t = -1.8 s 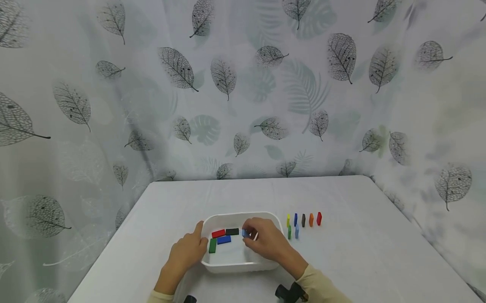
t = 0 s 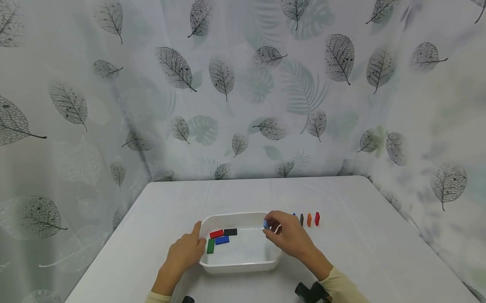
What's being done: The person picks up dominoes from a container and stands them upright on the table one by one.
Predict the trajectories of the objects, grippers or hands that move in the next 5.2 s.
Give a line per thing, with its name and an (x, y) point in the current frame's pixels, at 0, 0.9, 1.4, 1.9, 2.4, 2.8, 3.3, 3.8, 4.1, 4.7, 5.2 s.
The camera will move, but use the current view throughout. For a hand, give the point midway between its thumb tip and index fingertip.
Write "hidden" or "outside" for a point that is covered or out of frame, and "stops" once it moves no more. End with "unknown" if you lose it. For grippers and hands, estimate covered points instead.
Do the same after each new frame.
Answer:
light blue domino: (266, 224) (284, 220) (291, 218) (298, 217) (302, 218) (304, 220) (305, 224) (304, 225) (304, 227) (303, 230) (303, 232)
right hand: (266, 229) (284, 224) (292, 222) (298, 220) (303, 220) (306, 222) (306, 225) (306, 227) (306, 229) stops

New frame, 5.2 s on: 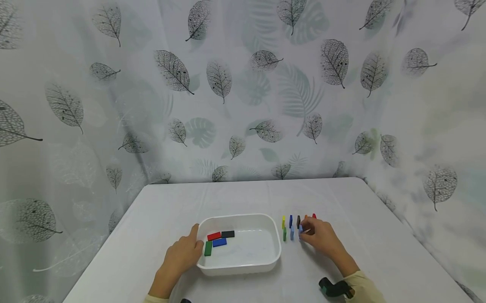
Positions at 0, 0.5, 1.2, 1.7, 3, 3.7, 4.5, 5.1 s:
right hand: (303, 233) (295, 222) (256, 224) (245, 226) (232, 235) (237, 243) stops

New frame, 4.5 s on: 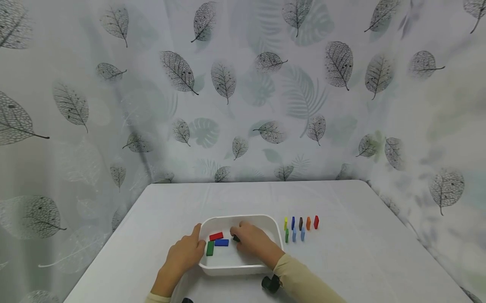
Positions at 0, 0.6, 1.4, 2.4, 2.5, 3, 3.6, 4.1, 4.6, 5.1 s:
black domino: (236, 239) (236, 240) (236, 242) (236, 240) (236, 239) (237, 237) (242, 230) (248, 229) (255, 228) (261, 226)
right hand: (237, 242) (238, 242) (235, 245) (236, 243) (235, 242) (236, 240) (239, 234) (245, 233) (253, 231) (259, 231)

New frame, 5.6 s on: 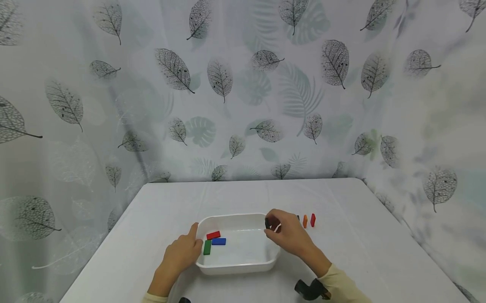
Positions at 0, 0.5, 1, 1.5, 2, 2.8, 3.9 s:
black domino: (268, 223) (277, 220) (287, 218) (296, 218) (304, 218) (309, 221) (308, 227)
right hand: (267, 228) (277, 223) (286, 220) (296, 220) (304, 219) (310, 224) (309, 231)

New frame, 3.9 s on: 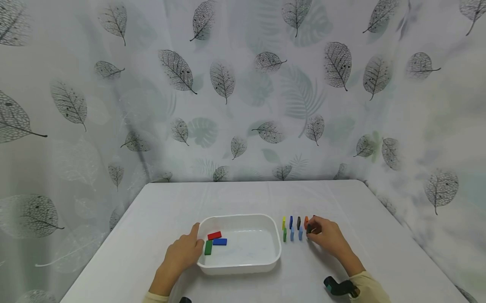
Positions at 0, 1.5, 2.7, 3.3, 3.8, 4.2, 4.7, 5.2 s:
right hand: (310, 232) (312, 231) (272, 224) (259, 227) (248, 230) (239, 234) (229, 239) (223, 243)

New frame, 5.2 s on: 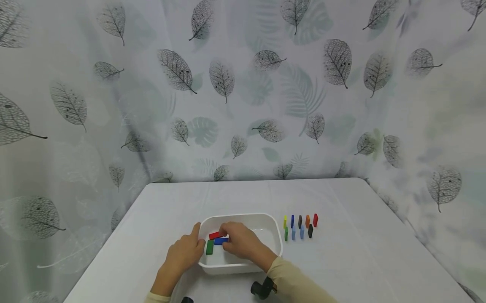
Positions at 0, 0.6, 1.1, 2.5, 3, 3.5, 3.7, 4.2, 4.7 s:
dark blue domino: (221, 241) (222, 243) (223, 245) (224, 245) (225, 242) (226, 236) (227, 233) (232, 231) (237, 230)
right hand: (223, 242) (227, 248) (229, 248) (225, 248) (224, 245) (225, 238) (226, 236) (231, 233) (236, 232)

